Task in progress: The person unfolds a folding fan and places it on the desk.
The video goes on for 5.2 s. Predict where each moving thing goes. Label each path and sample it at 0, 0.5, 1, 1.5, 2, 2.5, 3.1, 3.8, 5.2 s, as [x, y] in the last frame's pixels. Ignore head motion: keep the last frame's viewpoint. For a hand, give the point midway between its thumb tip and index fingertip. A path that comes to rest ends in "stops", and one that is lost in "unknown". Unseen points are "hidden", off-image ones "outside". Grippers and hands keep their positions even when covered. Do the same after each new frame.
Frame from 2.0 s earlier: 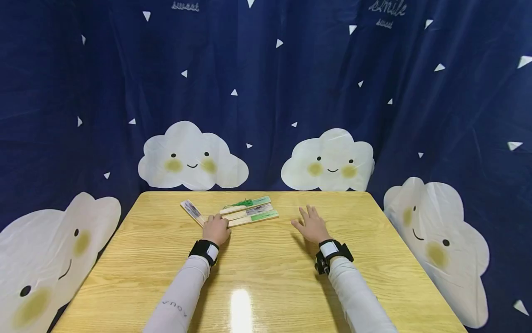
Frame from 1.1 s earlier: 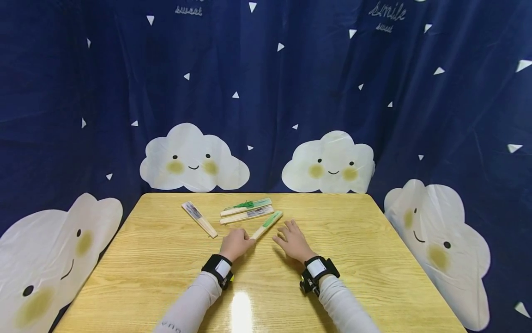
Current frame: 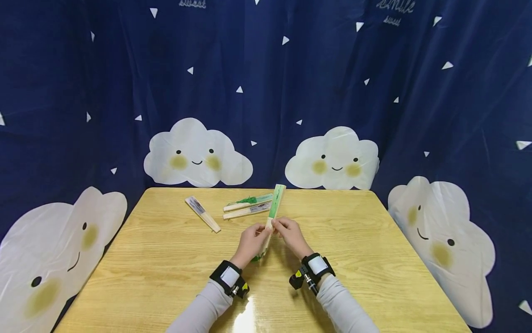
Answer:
green folding fan with tassel: [272, 216] [270, 217] [269, 208] [273, 199] [287, 204] [327, 225] [336, 227] [337, 229] [336, 211]
left hand: [272, 227] [271, 227] [266, 228] [259, 224] [273, 225] [311, 241] [322, 241] [321, 240] [335, 238]
right hand: [274, 223] [276, 223] [285, 217] [301, 215] [318, 224] [356, 240] [364, 241] [365, 245] [339, 234]

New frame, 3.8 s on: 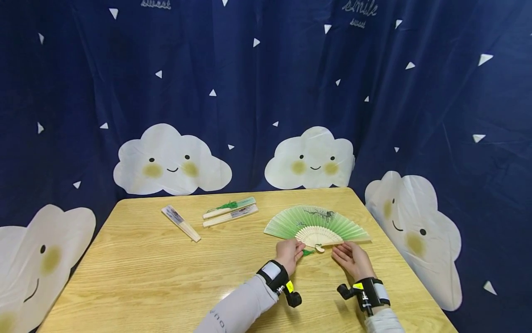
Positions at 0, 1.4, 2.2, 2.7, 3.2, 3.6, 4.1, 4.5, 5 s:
green folding fan with tassel: [317, 228] [317, 209] stops
white floral folding fan: [231, 216] [231, 216] [231, 216] [233, 215] [233, 220] [249, 216] [284, 217] [283, 223] [281, 222]
left hand: [302, 240] [316, 237] [265, 211] [221, 221] [220, 228] [240, 230] [275, 234] [280, 230] [278, 230]
right hand: [345, 241] [319, 233] [319, 228] [312, 232] [302, 234] [285, 234] [282, 229] [284, 233] [284, 232]

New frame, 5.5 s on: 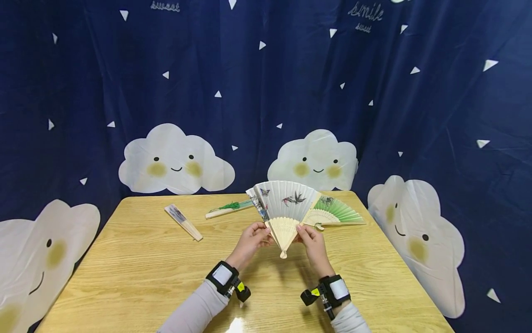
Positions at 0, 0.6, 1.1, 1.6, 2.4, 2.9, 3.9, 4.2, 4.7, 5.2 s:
white floral folding fan: [283, 214] [287, 207] [290, 216] [300, 236] [315, 240] [314, 241] [316, 236] stops
white floral folding fan: [184, 222] [184, 222] [184, 222] [184, 222] [184, 222] [184, 222] [184, 222] [183, 221] [183, 223] [224, 221]
left hand: [272, 229] [266, 227] [268, 238] [278, 255] [273, 255] [263, 255] [202, 226] [196, 228] [195, 231] [228, 237]
right hand: [298, 229] [316, 231] [324, 239] [334, 253] [346, 258] [346, 260] [356, 255] [338, 251] [315, 253] [300, 253]

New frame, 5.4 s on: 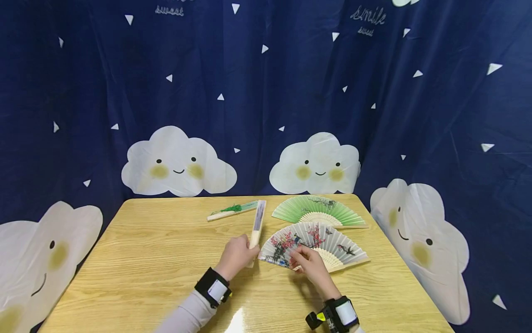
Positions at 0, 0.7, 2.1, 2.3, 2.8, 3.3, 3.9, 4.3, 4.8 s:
white floral folding fan: [257, 230] [284, 246] [283, 220] [281, 218] [287, 224] [295, 246] [296, 278] [294, 286] [292, 292]
left hand: [255, 249] [286, 256] [262, 239] [256, 238] [246, 238] [243, 265] [234, 297] [231, 307] [226, 315]
right hand: [294, 253] [289, 249] [316, 242] [321, 242] [337, 246] [354, 256] [361, 286] [358, 290] [357, 297]

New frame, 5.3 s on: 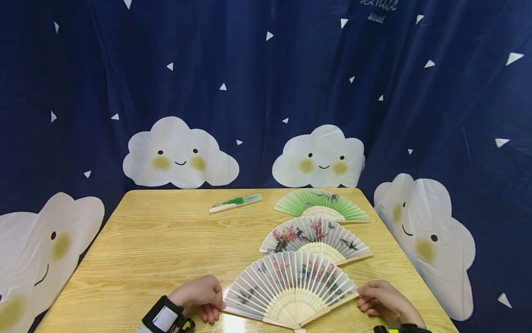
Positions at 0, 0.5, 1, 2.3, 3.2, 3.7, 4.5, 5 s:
pale green folding fan with tassel: [235, 203] [235, 203] [235, 203] [233, 209] [286, 225] [305, 233] [292, 219] [286, 202]
left hand: [226, 310] [227, 310] [223, 279] [223, 218] [274, 239] [296, 250] [276, 234] [264, 226]
right hand: [358, 294] [357, 293] [361, 291] [362, 278] [309, 253] [299, 247] [308, 243] [313, 234]

